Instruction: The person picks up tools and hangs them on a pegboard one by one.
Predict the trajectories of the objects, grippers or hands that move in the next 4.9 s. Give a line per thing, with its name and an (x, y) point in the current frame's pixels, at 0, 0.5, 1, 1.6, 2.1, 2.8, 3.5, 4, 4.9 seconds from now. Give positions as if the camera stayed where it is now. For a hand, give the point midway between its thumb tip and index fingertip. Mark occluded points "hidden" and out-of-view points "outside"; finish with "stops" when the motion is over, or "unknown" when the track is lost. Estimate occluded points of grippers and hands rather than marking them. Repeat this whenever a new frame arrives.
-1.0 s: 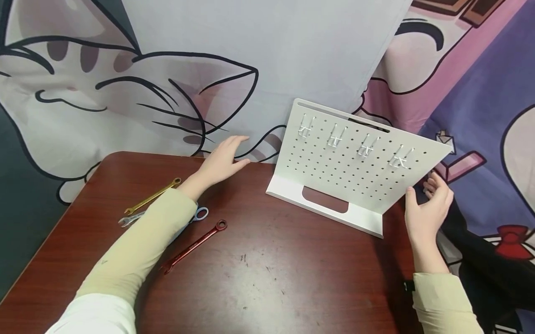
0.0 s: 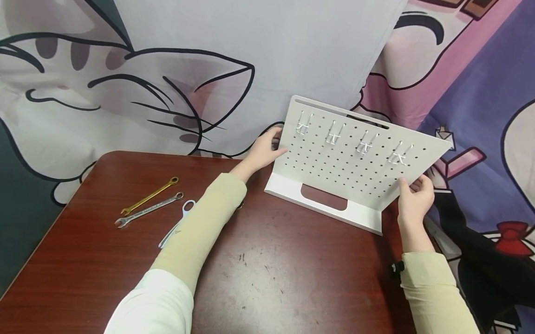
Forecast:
white pegboard: (339, 162) (339, 162) (333, 160) (322, 158) (305, 156) (284, 155) stops
left hand: (286, 138) (286, 141) (277, 143) (264, 145) (244, 147) (219, 148) (214, 149) stops
right hand: (408, 174) (407, 175) (401, 169) (387, 164) (369, 158) (348, 154) (363, 133) (363, 112) (349, 115)

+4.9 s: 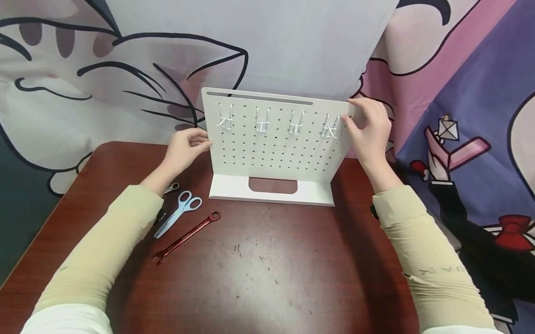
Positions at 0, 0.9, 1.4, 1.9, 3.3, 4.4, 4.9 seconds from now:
red wrench: (186, 238) (186, 238) (186, 238) (187, 234) (184, 235) (200, 175) (209, 159)
left hand: (208, 140) (200, 194) (199, 221) (200, 226) (199, 230) (203, 166) (209, 145)

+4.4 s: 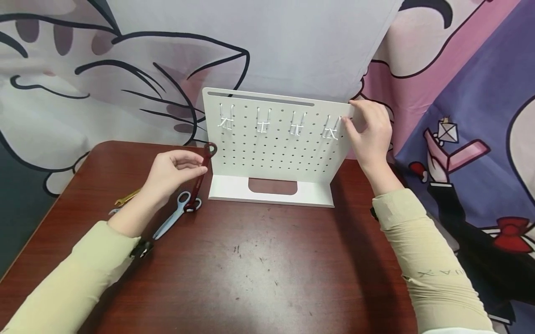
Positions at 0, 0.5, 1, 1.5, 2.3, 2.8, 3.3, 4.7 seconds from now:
red wrench: (201, 176) (210, 160) (217, 160) (224, 153) (228, 146) (229, 141) stops
left hand: (203, 166) (210, 146) (217, 144) (222, 140) (223, 137) (211, 148) (201, 175) (175, 216)

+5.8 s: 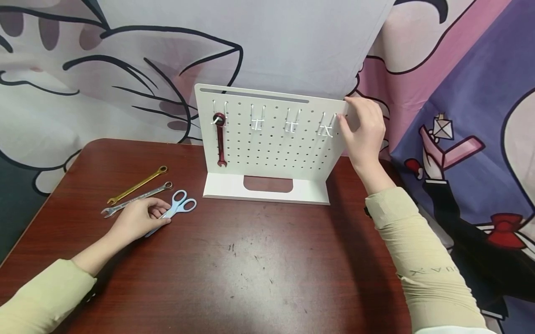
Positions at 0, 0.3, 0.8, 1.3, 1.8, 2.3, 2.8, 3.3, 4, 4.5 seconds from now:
light blue scissors: (172, 212) (173, 211) (178, 208) (195, 191) (206, 167) (226, 151) (249, 149) (252, 145) (256, 141) (256, 138)
left hand: (167, 216) (166, 216) (174, 212) (190, 195) (201, 172) (221, 156) (244, 153) (248, 147) (251, 144) (242, 147)

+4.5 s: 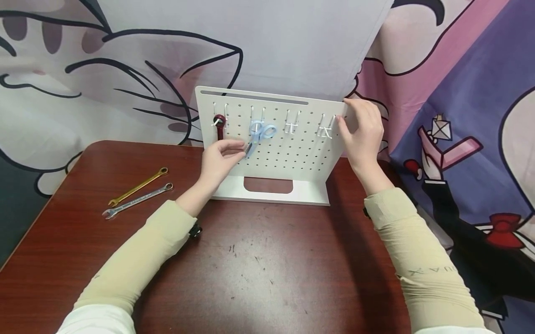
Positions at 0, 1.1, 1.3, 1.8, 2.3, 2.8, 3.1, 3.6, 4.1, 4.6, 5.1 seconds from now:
silver wrench: (138, 200) (138, 200) (138, 200) (138, 200) (149, 194) (148, 194) (149, 195) (147, 195) (149, 196) (157, 197) (173, 188)
left hand: (242, 148) (189, 179) (180, 184) (160, 192) (146, 194) (145, 196) (144, 197) (144, 197) (145, 197) (155, 198) (172, 189)

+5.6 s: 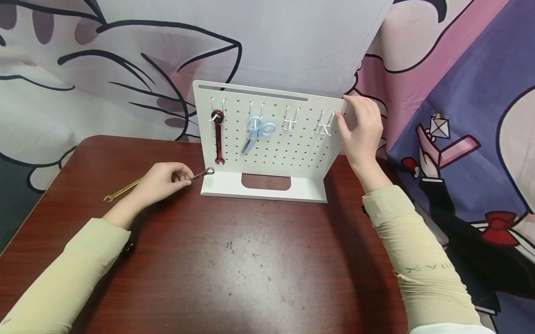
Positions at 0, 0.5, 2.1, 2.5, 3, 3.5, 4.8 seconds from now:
silver wrench: (187, 180) (213, 179) (272, 155) (273, 154) (279, 150) (283, 148) (284, 142)
left hand: (187, 181) (212, 177) (273, 149) (274, 148) (279, 144) (282, 144) (261, 163)

